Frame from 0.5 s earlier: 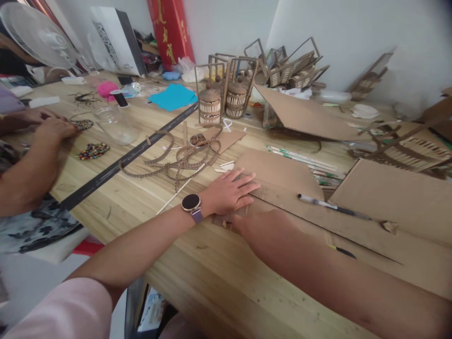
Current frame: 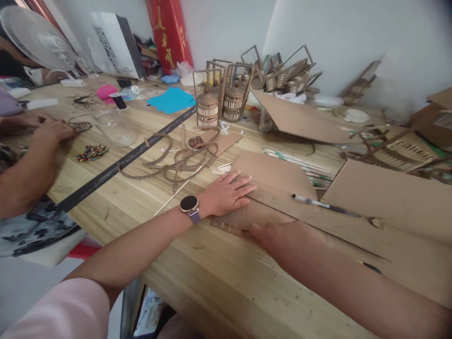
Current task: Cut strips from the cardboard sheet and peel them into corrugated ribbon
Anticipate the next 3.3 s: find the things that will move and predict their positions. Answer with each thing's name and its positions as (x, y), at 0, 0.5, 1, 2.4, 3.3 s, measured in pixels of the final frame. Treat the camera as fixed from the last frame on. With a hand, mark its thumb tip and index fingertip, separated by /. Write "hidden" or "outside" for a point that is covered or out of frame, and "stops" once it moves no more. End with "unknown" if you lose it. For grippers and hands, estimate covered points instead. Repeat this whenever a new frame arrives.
right hand: (277, 242)/(259, 243) (257, 232)/(256, 235) (235, 221)/(236, 225) (251, 230)/(242, 234) (238, 223)/(238, 227)

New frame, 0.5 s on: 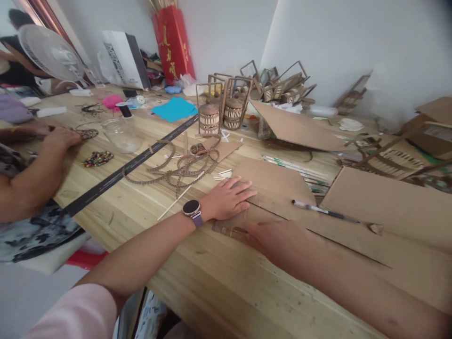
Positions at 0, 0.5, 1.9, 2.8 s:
right hand: (257, 236)/(256, 239) (236, 226)/(237, 230) (251, 234)/(243, 238) (238, 228)/(239, 232)

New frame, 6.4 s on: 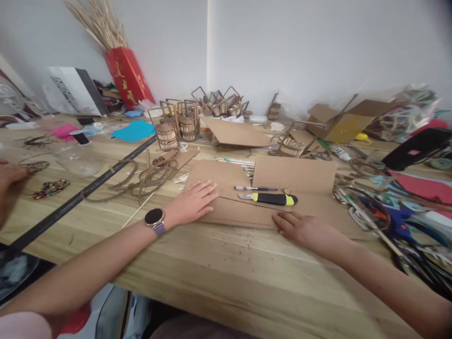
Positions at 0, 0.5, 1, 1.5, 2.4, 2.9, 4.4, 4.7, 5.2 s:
yellow and black utility knife: (270, 199) (270, 199) (270, 199) (270, 199) (270, 199) (270, 199) (299, 193) (377, 243) (446, 308)
large flattened cardboard sheet: (261, 193) (260, 192) (259, 184) (255, 176) (258, 178) (252, 191) (252, 199) (250, 201) (249, 197)
left hand: (212, 208)/(216, 195) (211, 199)/(221, 195) (210, 175)/(216, 179) (212, 171)/(218, 175) (226, 158)/(217, 158) (204, 202)/(216, 199) (229, 217)/(233, 203) (230, 214)/(238, 202) (260, 232)/(253, 220)
right hand: (283, 225)/(272, 219) (284, 219)/(273, 213) (296, 201)/(292, 199) (312, 189)/(290, 185) (290, 173)/(288, 172) (296, 226)/(276, 215) (299, 202)/(300, 198) (374, 249)/(372, 243) (447, 321)/(435, 300)

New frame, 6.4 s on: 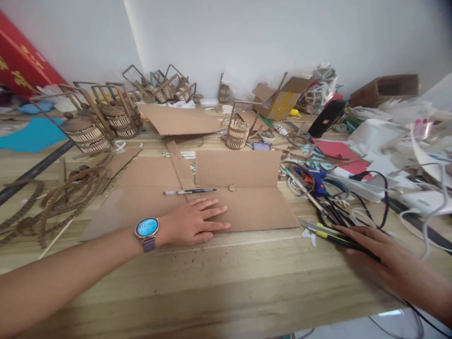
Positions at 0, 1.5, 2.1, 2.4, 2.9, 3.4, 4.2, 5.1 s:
yellow and black utility knife: (339, 239) (326, 243) (319, 239) (320, 240) (333, 259) stops
left hand: (212, 237)/(229, 227) (257, 229)/(270, 222) (258, 227)/(270, 219) (259, 227)/(271, 219) (258, 227)/(270, 218) (259, 228)/(270, 218) (258, 228)/(265, 216) (256, 229)/(263, 217)
right hand: (345, 245)/(331, 232) (327, 249)/(318, 230) (318, 244)/(312, 225) (320, 247)/(314, 229) (325, 250)/(327, 248) (330, 253)/(333, 274) (324, 240)/(333, 270) (313, 240)/(319, 263)

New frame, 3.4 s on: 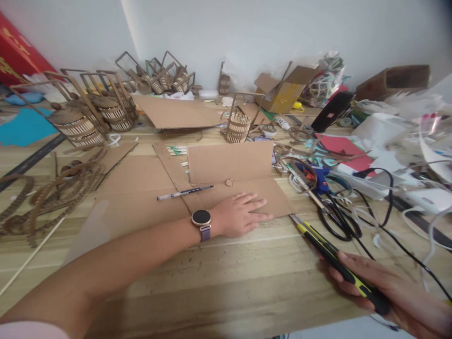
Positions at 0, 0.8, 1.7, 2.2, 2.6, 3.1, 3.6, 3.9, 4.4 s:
yellow and black utility knife: (336, 261) (335, 259) (333, 261) (334, 262) (333, 261) (334, 260) (322, 240) (319, 236) (312, 239)
left hand: (259, 226)/(270, 216) (257, 226)/(265, 214) (255, 227)/(263, 214) (255, 227)/(263, 215) (255, 221)/(263, 215) (254, 219)/(261, 213) (250, 215)/(260, 216) (246, 214)/(259, 217) (244, 213)/(260, 215)
right hand: (332, 253)/(334, 274) (326, 241)/(333, 270) (315, 240)/(320, 262) (331, 253)/(328, 275) (327, 247)/(331, 275) (319, 247)/(330, 273) (317, 245)/(314, 230) (316, 240)/(310, 225) (310, 246)/(306, 230)

